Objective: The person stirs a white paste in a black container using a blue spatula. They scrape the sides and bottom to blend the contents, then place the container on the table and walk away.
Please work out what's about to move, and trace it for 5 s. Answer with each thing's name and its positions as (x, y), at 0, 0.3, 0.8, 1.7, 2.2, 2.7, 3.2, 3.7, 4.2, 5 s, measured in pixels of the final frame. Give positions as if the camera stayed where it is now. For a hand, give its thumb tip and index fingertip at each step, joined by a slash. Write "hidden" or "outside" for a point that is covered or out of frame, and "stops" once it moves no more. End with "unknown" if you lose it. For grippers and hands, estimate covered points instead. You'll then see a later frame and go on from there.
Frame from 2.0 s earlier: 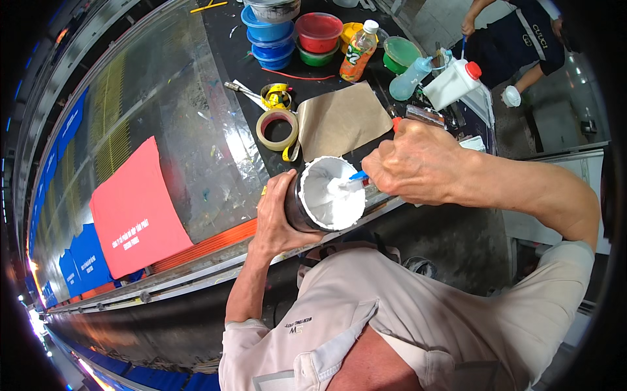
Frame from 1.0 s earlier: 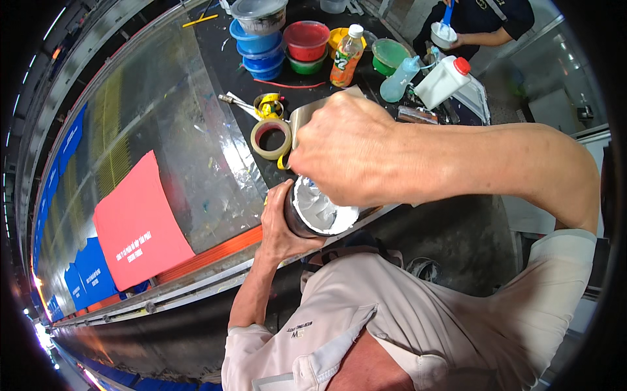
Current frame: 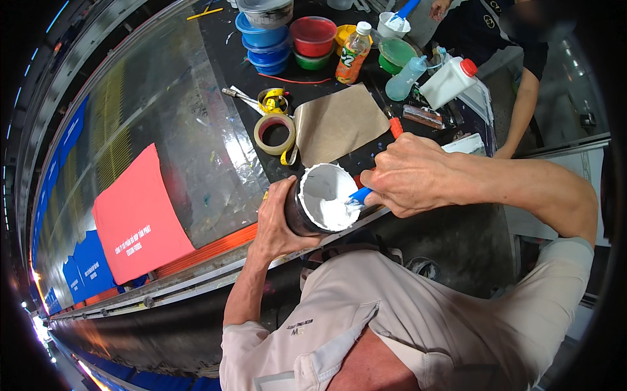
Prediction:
black container of white paste: (322, 199) (325, 200) (318, 196) (316, 194) (294, 172) (298, 166) (296, 168) (305, 172) (308, 171) (300, 165)
long blue spatula: (356, 198) (347, 167) (349, 197) (349, 165) (331, 175) (363, 163) (392, 146) (393, 135) (340, 154) (365, 186)
left hand: (321, 232)/(296, 176) (321, 233)/(298, 176) (320, 228)/(289, 175) (319, 227)/(284, 174) (316, 205)/(264, 161) (318, 201)/(267, 159) (318, 201)/(266, 161) (322, 198)/(271, 163) (334, 197)/(278, 163) (332, 190)/(274, 158)
right hand: (373, 202)/(389, 181) (365, 164)/(382, 149) (367, 197)/(385, 180) (372, 164)/(387, 145) (379, 166)/(379, 155) (432, 157)/(437, 148) (471, 138)/(490, 121) (462, 133)/(483, 122) (393, 188)/(393, 214) (405, 211)/(411, 229)

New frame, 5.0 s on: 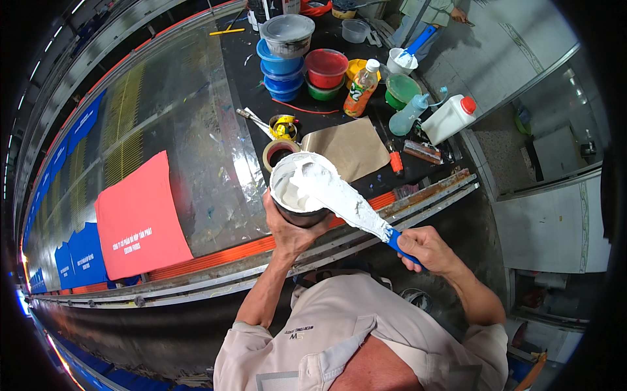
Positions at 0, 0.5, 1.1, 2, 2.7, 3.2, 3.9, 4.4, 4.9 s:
black container of white paste: (303, 190) (303, 188) (303, 185) (288, 186) (305, 189) (316, 207) (323, 221) (321, 219) (336, 223)
long blue spatula: (361, 213) (389, 216) (371, 166) (345, 205) (411, 162) (386, 186) (354, 192) (351, 224) (364, 223)
left hand: (330, 215)/(280, 181) (326, 215)/(279, 181) (333, 213)/(290, 182) (320, 210)/(277, 182) (320, 217)/(278, 176) (313, 232)/(284, 190) (327, 246)/(293, 202) (325, 245)/(294, 201) (326, 250)/(310, 199)
right hand: (396, 239)/(401, 256) (441, 238)/(448, 256) (419, 230)/(404, 214) (392, 235)/(388, 254) (474, 203)/(475, 201) (465, 188)/(440, 169) (405, 188)/(397, 175) (385, 221)/(394, 212) (390, 223)/(394, 212)

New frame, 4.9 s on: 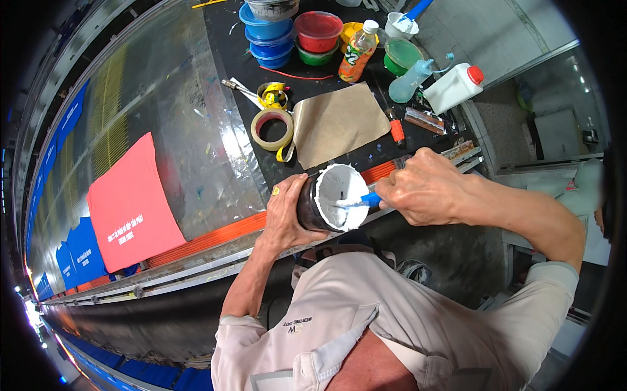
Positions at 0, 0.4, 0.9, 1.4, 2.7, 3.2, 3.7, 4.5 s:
black container of white paste: (333, 198) (326, 193) (323, 196) (266, 202) (328, 166) (336, 171) (339, 171) (344, 172)
long blue spatula: (364, 200) (369, 167) (366, 175) (271, 159) (358, 127) (370, 137) (373, 140) (379, 145)
orange-labelled drink bottle: (358, 53) (358, 53) (358, 53) (351, 52) (431, 145) (428, 154) (430, 155) (437, 157)
left hand: (323, 227)/(304, 174) (325, 225)/(299, 172) (328, 221)/(297, 177) (302, 210)/(251, 198) (346, 184)/(293, 166) (348, 192)/(303, 169) unknown
right hand: (393, 200)/(398, 188) (409, 165)/(417, 157) (429, 67)/(422, 64) (336, 60)/(359, 42) (439, 162)/(425, 124) (435, 156)/(423, 132) (431, 155)/(420, 132) (438, 158)/(425, 134)

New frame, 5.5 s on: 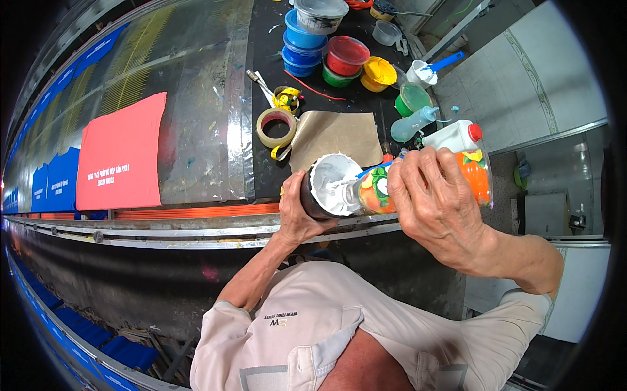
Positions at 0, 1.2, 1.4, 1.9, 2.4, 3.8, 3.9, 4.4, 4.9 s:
black container of white paste: (332, 187) (332, 188) (321, 180) (278, 172) (272, 208) (284, 235) (270, 245) (240, 260) (236, 249)
long blue spatula: (364, 174) (376, 175) (363, 166) (297, 133) (265, 171) (307, 230) (283, 242) (244, 256) (249, 257)
orange-labelled drink bottle: (418, 186) (412, 214) (379, 217) (516, 192) (441, 105) stops
left hand: (335, 213)/(303, 172) (332, 215)/(304, 169) (329, 208)/(300, 160) (308, 197)/(270, 162) (305, 215)/(257, 206) (299, 242)/(241, 234) (283, 250)/(226, 245) (257, 270)/(199, 263) (257, 267)/(205, 255)
right hand: (414, 191)/(411, 162) (415, 220)/(419, 189) (388, 242)/(410, 203) (514, 189)/(523, 180) (449, 113)/(452, 99) (356, 221)/(349, 211) (324, 234)/(317, 226) (282, 245)/(268, 235) (269, 251)/(263, 239)

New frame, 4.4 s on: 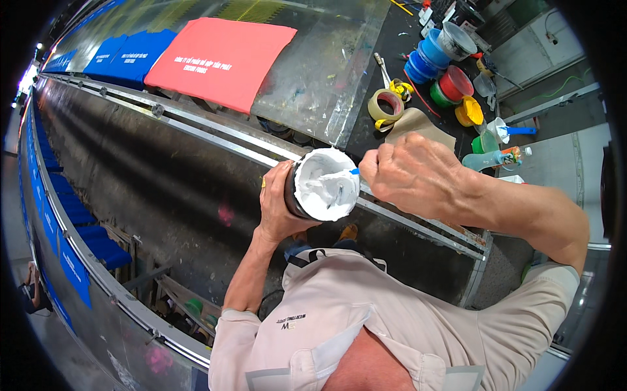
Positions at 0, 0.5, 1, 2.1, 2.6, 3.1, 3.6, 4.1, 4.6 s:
long blue spatula: (353, 172) (346, 181) (346, 157) (349, 194) (355, 172) (359, 167) (357, 199) (354, 162) (355, 190)
left hand: (323, 208)/(291, 164) (322, 206)/(290, 165) (324, 204)/(282, 164) (327, 209)/(293, 169) (331, 214)/(300, 169) stops
right hand: (394, 176)/(388, 161) (373, 180)/(371, 168) (365, 157)/(375, 143) (373, 192)/(385, 177) (393, 169)/(385, 156) (383, 165)/(392, 152) (388, 195)/(382, 182) (390, 159)/(386, 147) (393, 186)/(388, 175)

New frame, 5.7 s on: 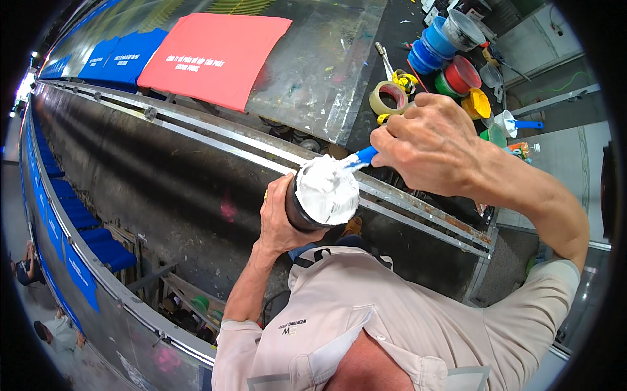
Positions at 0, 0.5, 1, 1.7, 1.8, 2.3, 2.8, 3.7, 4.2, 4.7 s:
black container of white paste: (322, 195) (330, 198) (324, 198) (323, 198) (325, 197) (326, 196) (336, 199) (334, 202) (323, 202) (335, 200)
long blue spatula: (357, 160) (357, 201) (352, 174) (358, 170) (358, 181) (362, 187) (368, 196) (338, 174) (376, 192) (364, 173)
left hand: (327, 221)/(295, 173) (330, 222)/(301, 177) (322, 222)/(294, 176) (326, 223)/(295, 176) (329, 223)/(296, 175) (328, 222)/(297, 176) (338, 228)/(311, 175) (341, 224)/(306, 178) (328, 242)/(310, 178) (327, 228)/(312, 172)
right hand: (383, 160)/(394, 147) (383, 202)/(389, 187) (388, 169)/(387, 155) (393, 168)/(395, 152) (398, 181)/(392, 162) (390, 185)/(408, 172) (397, 197)/(398, 183) (372, 176)/(371, 165) (403, 178)/(407, 168) (403, 173)/(399, 162)

